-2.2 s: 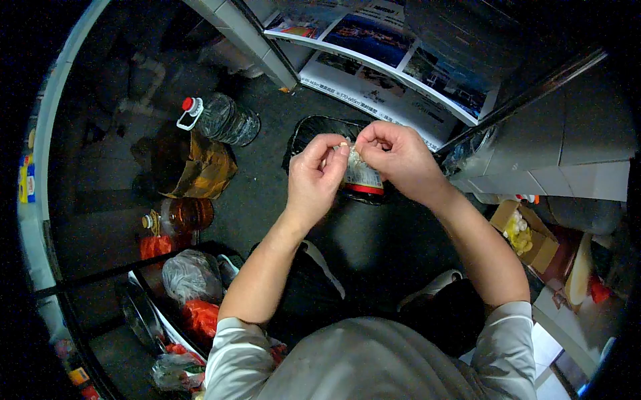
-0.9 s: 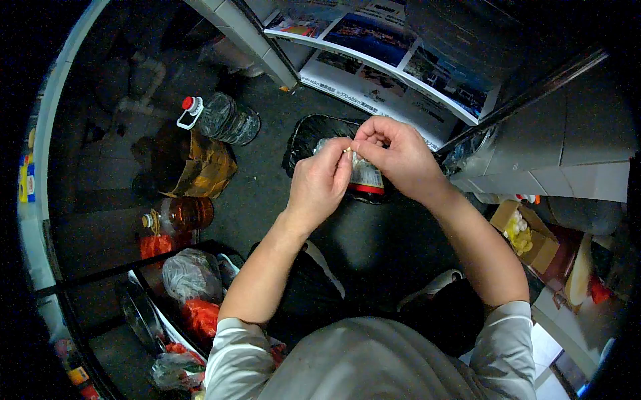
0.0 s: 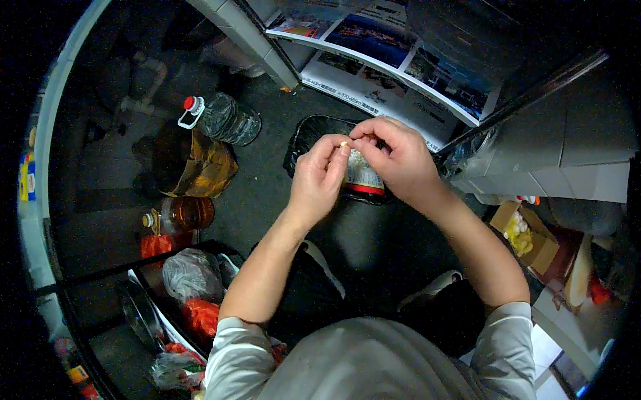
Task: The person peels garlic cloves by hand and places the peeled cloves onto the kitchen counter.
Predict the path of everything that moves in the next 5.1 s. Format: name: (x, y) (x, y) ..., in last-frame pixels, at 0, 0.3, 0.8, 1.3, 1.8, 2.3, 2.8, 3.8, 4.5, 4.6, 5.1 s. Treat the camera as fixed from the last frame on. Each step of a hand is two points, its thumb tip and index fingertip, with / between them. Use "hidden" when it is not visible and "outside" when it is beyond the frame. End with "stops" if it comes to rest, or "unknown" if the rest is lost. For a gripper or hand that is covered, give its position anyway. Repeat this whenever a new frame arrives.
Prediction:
small garlic clove: (345, 145) (344, 147) (349, 153) (349, 148) (323, 155) (326, 157) hidden hidden hidden hidden hidden
left hand: (346, 147)/(350, 145) (346, 151)/(349, 150) (352, 156)/(355, 158) (341, 143)/(349, 153) (327, 137)/(339, 142) (326, 141)/(335, 139) (329, 148)/(337, 139) unknown
right hand: (360, 140)/(360, 140) (358, 149)/(358, 141) (359, 154)/(363, 148) (358, 152)/(363, 148) (361, 148)/(366, 145) (381, 146)/(376, 142) (387, 149)/(386, 137) unknown

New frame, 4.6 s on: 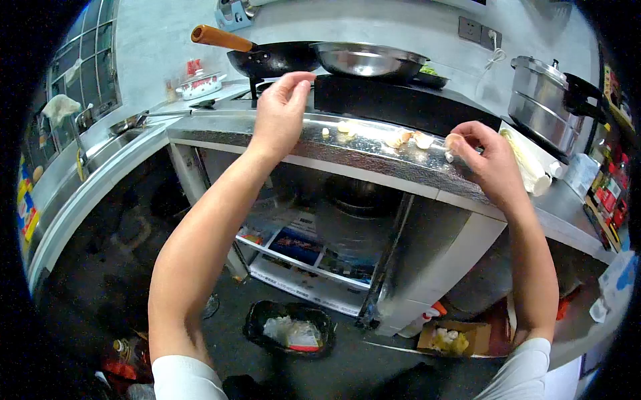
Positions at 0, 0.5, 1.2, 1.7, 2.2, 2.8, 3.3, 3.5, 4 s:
large garlic clove: (454, 143) (336, 294) (307, 309) (296, 313) (303, 312) (311, 311) (321, 302) (322, 301) (304, 306)
pale garlic clove: hidden hidden hidden hidden hidden (296, 308) (285, 306) (284, 314) (286, 315)
left hand: (305, 83)/(312, 82) (337, 307)/(328, 281) (298, 313)/(298, 305) (294, 312)/(295, 312) (300, 313)/(297, 309) (297, 311)/(298, 304) (286, 307)/(291, 299) (281, 304)/(286, 302) (295, 307)/(299, 314)
right hand: (457, 141)/(456, 137) (336, 296)/(336, 285) (300, 308)/(301, 305) (293, 308)/(293, 306) (290, 309)/(293, 309) (303, 296)/(295, 303) (312, 291)/(302, 289) (312, 289)/(305, 292) (297, 302)/(292, 299)

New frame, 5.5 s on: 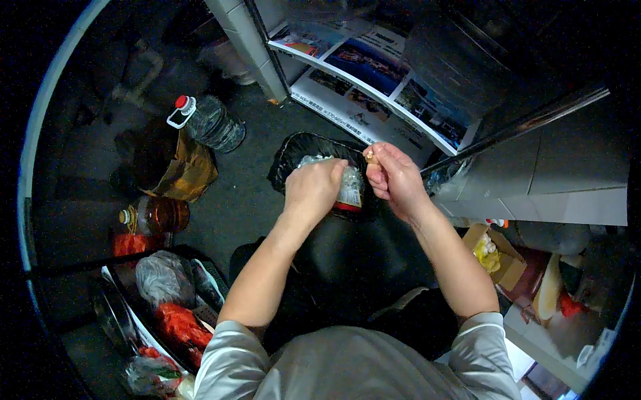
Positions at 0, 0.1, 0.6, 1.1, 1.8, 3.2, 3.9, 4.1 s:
large garlic clove: (370, 155) (369, 158) (356, 158) (350, 154) (343, 153) (347, 159) (338, 155) (341, 157)
left hand: (342, 162)/(337, 167) (337, 163)/(329, 167) (360, 167)/(359, 155) (348, 158)/(348, 144) (342, 152)/(352, 142) (347, 157)/(358, 154) (342, 159)/(338, 151) (346, 162)/(340, 151)
right hand: (376, 145)/(364, 154) (374, 147)/(360, 150) (365, 151)/(353, 136) (363, 150)/(351, 156) (378, 140)/(370, 144) (371, 146)/(368, 144) (361, 156)/(360, 154) (356, 158)/(355, 157)

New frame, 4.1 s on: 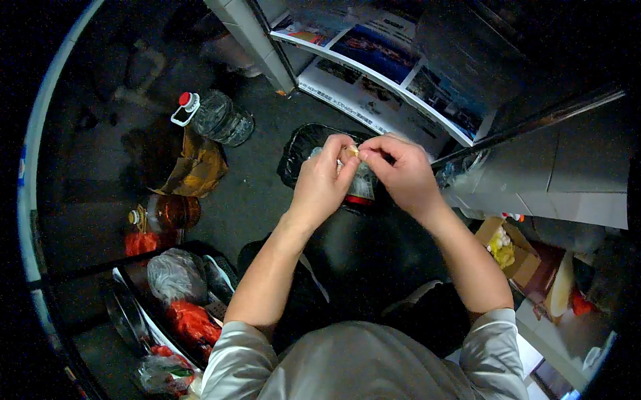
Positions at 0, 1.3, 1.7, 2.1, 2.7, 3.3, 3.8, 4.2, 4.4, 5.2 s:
large garlic clove: (352, 151) (343, 145) (342, 146) (356, 153) (362, 162) (347, 146) (346, 143) (353, 147) (354, 151) (350, 153)
left hand: (357, 156)/(350, 144) (348, 149)/(353, 134) (348, 150)/(351, 131) (355, 158)/(360, 136) (360, 166)/(363, 152) (352, 148)/(356, 130) (349, 146)/(351, 131) (351, 149)/(353, 144) (355, 151)/(356, 144) (349, 147)/(358, 148)
right hand: (368, 153)/(366, 151) (389, 146)/(389, 149) (380, 161)/(380, 158) (368, 157)/(364, 149) (370, 158)/(372, 154) (384, 144)/(381, 146) (376, 167)/(376, 169) (375, 146)/(372, 139) (366, 153)/(364, 143) (360, 161)/(362, 157)

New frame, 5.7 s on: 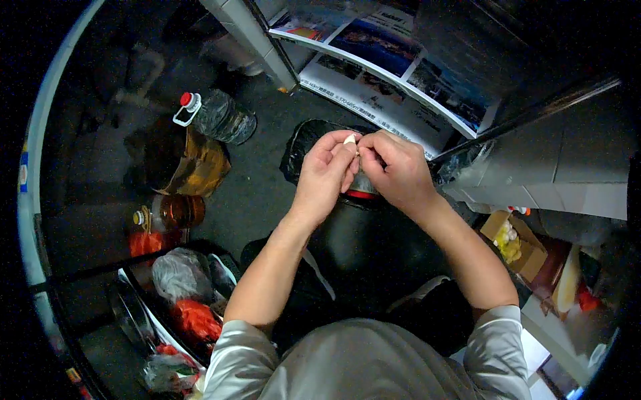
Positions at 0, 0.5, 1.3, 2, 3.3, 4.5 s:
pale garlic clove: hidden hidden hidden (345, 177) (330, 171) (329, 162)
right hand: (362, 149)/(366, 147) (385, 134)/(386, 134) (363, 151)/(364, 152) (366, 154)/(364, 155) (375, 150)/(375, 149) (362, 147)/(369, 151)

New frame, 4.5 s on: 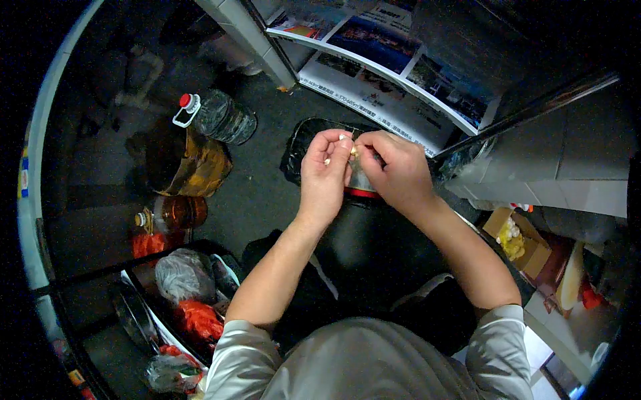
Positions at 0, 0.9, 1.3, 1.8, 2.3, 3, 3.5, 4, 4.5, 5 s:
pale garlic clove: (327, 161) (332, 169) (334, 172) (321, 160) hidden hidden hidden hidden (342, 184) hidden
left hand: (347, 138)/(352, 136) (347, 140)/(347, 118) (338, 135)/(345, 131) (340, 137)/(343, 132) (341, 138)/(349, 133) (351, 145)/(338, 121) (354, 154)/(336, 112) (357, 149)/(347, 124) (353, 143)/(358, 135) (355, 147)/(350, 127)
right hand: (361, 145)/(368, 149) (384, 132)/(387, 134) (375, 142)/(376, 137) (359, 147)/(363, 147) (362, 145)/(364, 145) (383, 130)/(384, 132) (370, 141)/(369, 134) (369, 140)/(369, 140) (372, 138)/(373, 140) (374, 135)/(376, 135)

